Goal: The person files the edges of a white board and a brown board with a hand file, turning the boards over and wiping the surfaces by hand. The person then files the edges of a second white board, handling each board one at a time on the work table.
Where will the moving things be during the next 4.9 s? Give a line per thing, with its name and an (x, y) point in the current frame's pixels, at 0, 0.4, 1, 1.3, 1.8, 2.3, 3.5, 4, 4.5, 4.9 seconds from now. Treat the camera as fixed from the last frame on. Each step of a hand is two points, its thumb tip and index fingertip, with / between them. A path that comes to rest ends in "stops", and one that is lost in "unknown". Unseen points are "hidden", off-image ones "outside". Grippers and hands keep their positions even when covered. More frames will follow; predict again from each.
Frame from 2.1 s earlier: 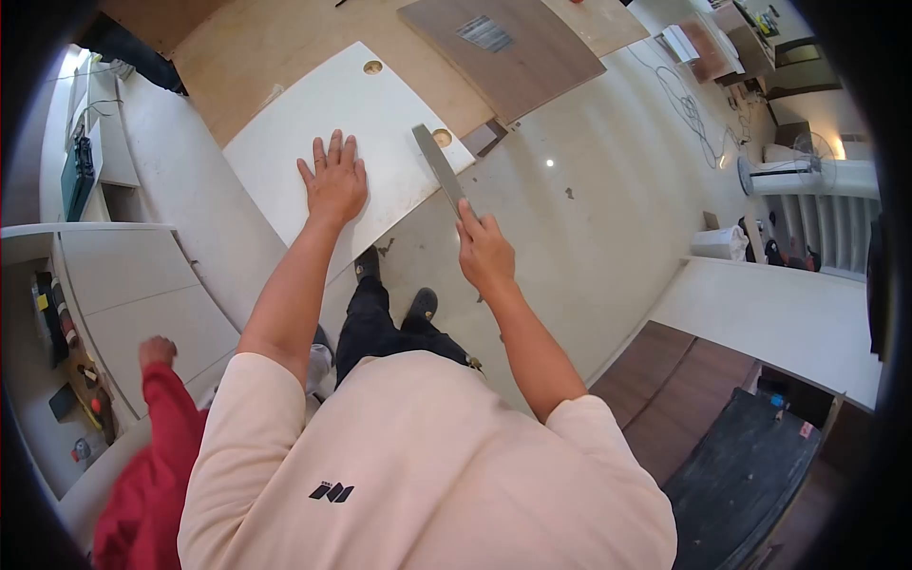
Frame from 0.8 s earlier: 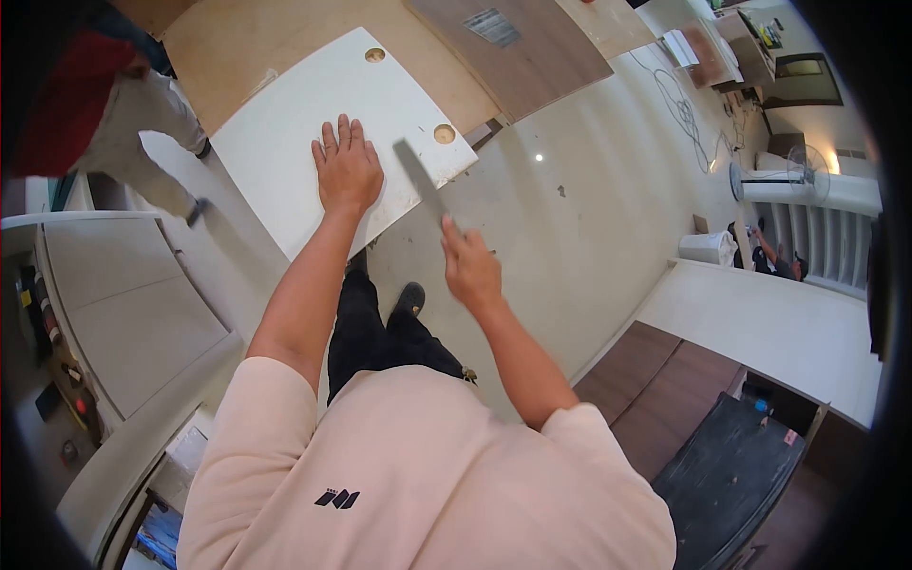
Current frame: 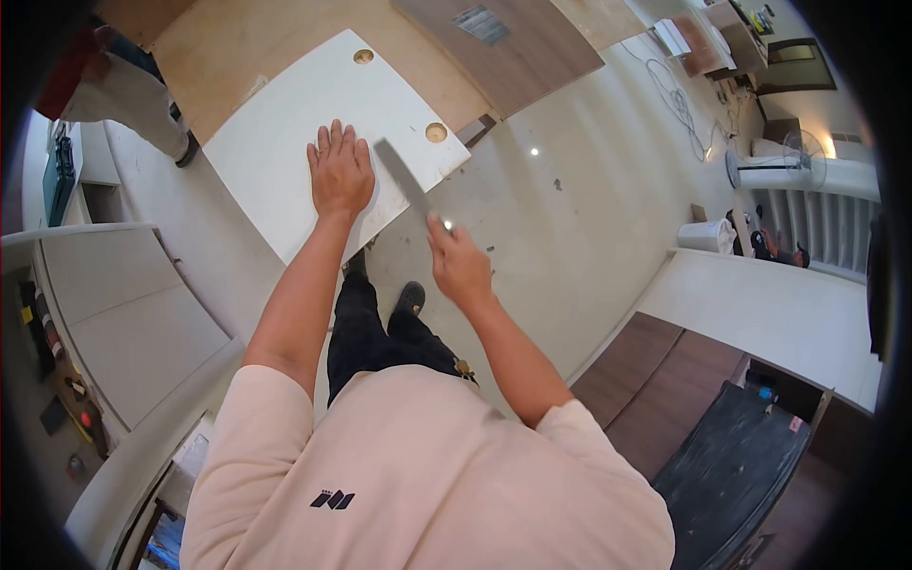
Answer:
flat metal hand file with black and yellow handle: (413, 194) (456, 193) (447, 145) (444, 138) (445, 179) (452, 148) (457, 146) (460, 170) (457, 133) (456, 139)
left hand: (360, 146)/(346, 128) (386, 143)/(356, 118) unknown
right hand: (432, 244)/(430, 220) (472, 236)/(472, 214) (464, 193)/(462, 170) (461, 191)/(459, 169) (466, 221)/(463, 198) (477, 198)/(472, 177) (482, 190)/(476, 167) (485, 214)/(480, 192) (479, 174)/(473, 151) (478, 185)/(473, 162)

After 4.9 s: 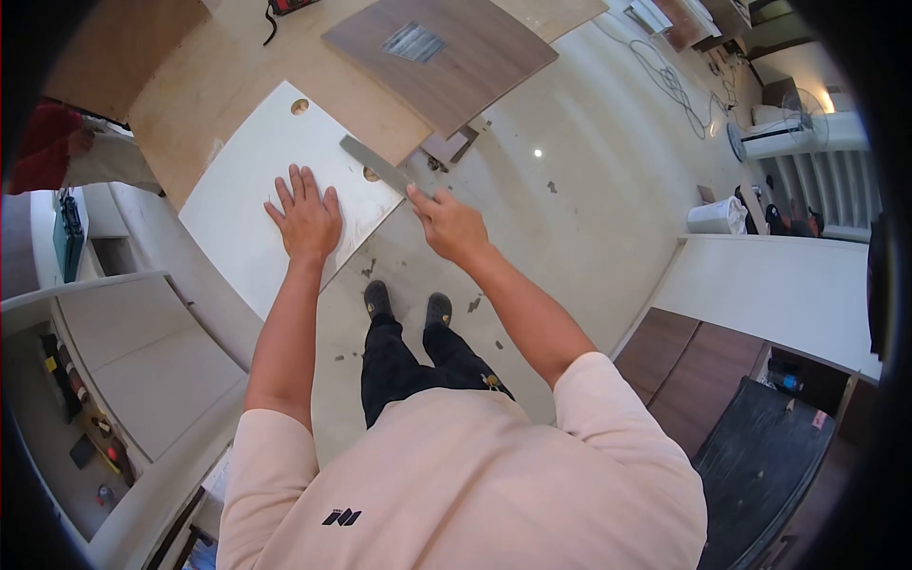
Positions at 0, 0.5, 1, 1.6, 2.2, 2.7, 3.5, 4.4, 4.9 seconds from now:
flat metal hand file with black and yellow handle: (390, 175) (393, 214) (430, 161) (489, 226) (418, 258) (217, 315) (280, 420) (369, 417) (396, 421)
right hand: (421, 217)/(412, 195) (422, 254)/(415, 233) (453, 209)/(450, 183) (499, 270)/(502, 242) (447, 295)/(446, 263) (267, 344)/(245, 310) (305, 324)/(270, 317) (416, 193)/(390, 187) (429, 190)/(423, 187)

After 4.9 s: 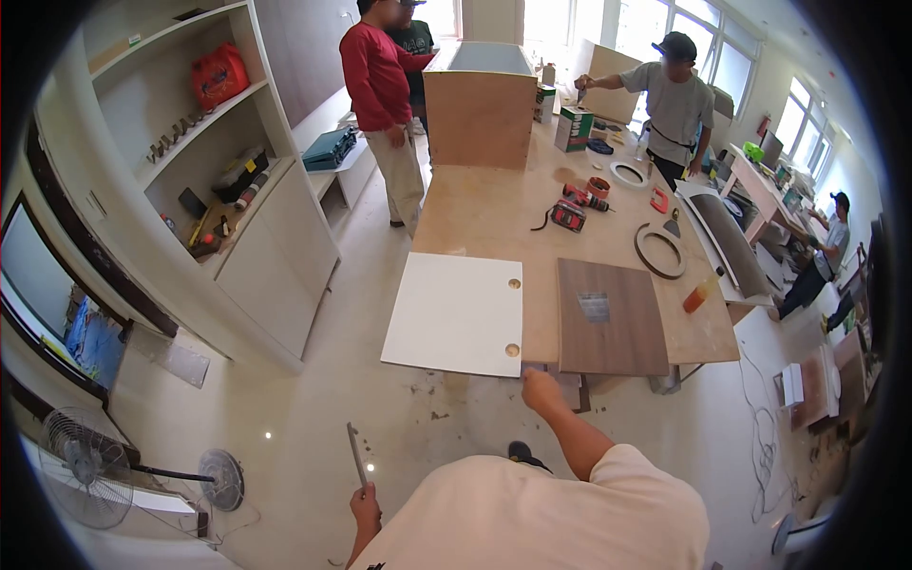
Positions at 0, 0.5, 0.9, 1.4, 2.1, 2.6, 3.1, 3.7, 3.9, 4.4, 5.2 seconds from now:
flat metal hand file with black and yellow handle: (359, 467) (384, 458) (406, 476) (378, 457) (368, 465) (381, 475) (387, 492) (388, 484) (389, 484) (393, 498) (374, 466)
left hand: (369, 483)/(370, 489) (398, 471)/(401, 479) (421, 486)/(426, 498) (391, 470)/(391, 476) (381, 477)/(382, 487) (393, 486)/(397, 498) (400, 503)/(402, 516) (395, 491)/(395, 509) (395, 491)/(397, 509) (400, 505)/(404, 523) (390, 478)/(392, 485)
right hand: (527, 385)/(526, 382) (508, 375)/(506, 367) (502, 381)/(501, 367) (503, 382)/(502, 370) (461, 374)/(453, 350) (446, 371)/(435, 352) (428, 371)/(427, 354) (427, 372)/(424, 351) (426, 368)/(419, 345) (420, 371)/(424, 337) (415, 369)/(404, 352)

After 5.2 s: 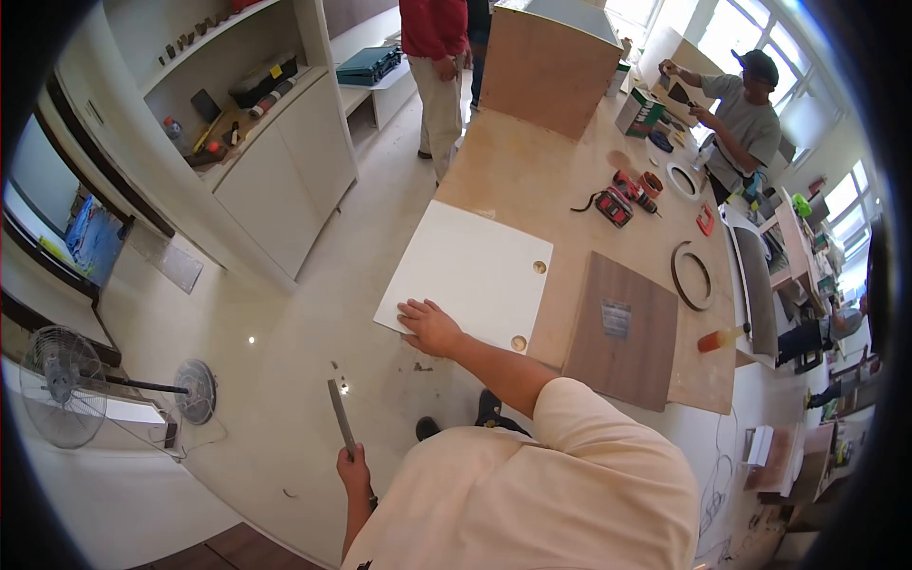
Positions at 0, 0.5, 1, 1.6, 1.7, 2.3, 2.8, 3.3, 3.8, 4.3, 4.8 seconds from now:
flat metal hand file with black and yellow handle: (345, 429) (339, 432) (349, 411) (377, 342) (380, 339) (388, 316) (379, 321) (402, 313) (428, 324) (462, 340) (467, 363)
left hand: (358, 446)/(359, 452) (352, 447)/(352, 453) (360, 429)/(349, 421) (380, 368)/(368, 352) (383, 366)/(371, 350) (391, 344)/(378, 326) (380, 349)/(369, 332) (398, 343)/(391, 323) (421, 353)/(418, 333) (452, 368)/(451, 350) (466, 391)/(459, 374)
right hand: (409, 340)/(401, 318) (377, 329)/(389, 308) (429, 312)/(430, 287) (440, 303)/(443, 278) (440, 303)/(443, 278) unknown

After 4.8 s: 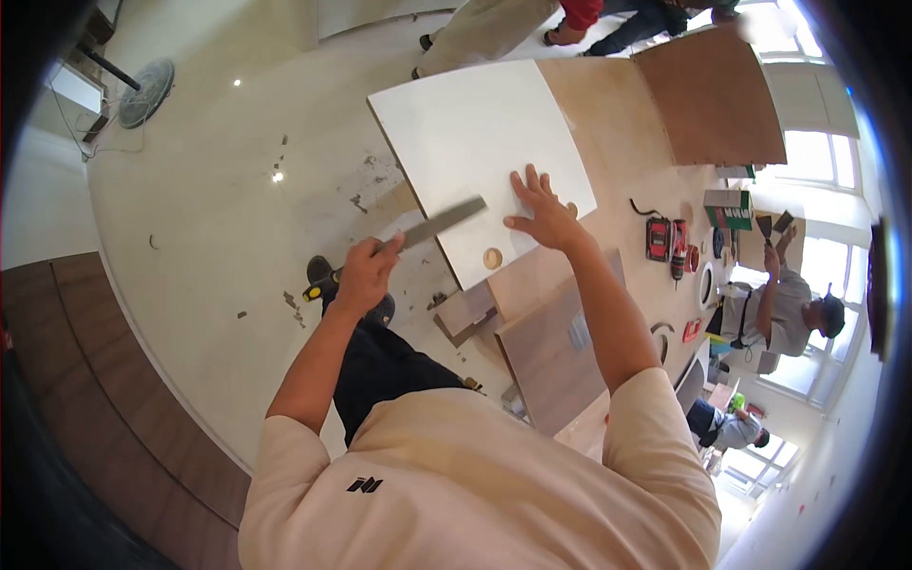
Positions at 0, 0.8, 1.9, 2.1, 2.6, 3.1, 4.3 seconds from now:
flat metal hand file with black and yellow handle: (425, 231) (470, 279) (390, 168) (428, 173) (374, 97) (358, 113) (224, 198)
left hand: (395, 260)/(406, 235) (439, 303)/(453, 284) (376, 215)/(383, 186) (389, 197)/(404, 171) (353, 131)/(357, 101) (325, 141)/(334, 113) (209, 231)/(209, 204)

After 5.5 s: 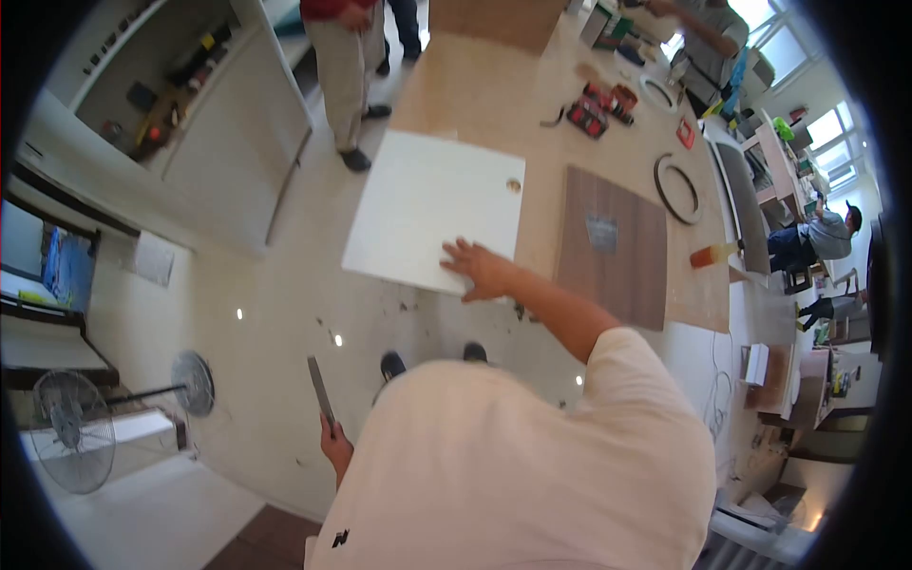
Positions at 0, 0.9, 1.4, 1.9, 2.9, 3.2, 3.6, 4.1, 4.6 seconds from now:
flat metal hand file with black and yellow handle: (325, 403) (282, 374) (290, 367) (301, 374) (273, 331) (287, 334) (293, 316) (410, 211) (386, 180)
left hand: (336, 424)/(323, 414) (289, 399)/(277, 385) (301, 393)/(288, 382) (307, 394)/(304, 388) (269, 343)/(268, 346) (284, 355)/(284, 353) (291, 341)/(288, 339) (377, 271)/(358, 222) (361, 228)/(350, 217)
right hand: (466, 301)/(443, 262) (479, 305)/(460, 260) (453, 297)/(430, 243) (345, 274)/(340, 228) (449, 295)/(465, 268) (495, 295)/(511, 275) (461, 250)/(472, 232) (399, 196)/(394, 199) (434, 132)/(429, 130)

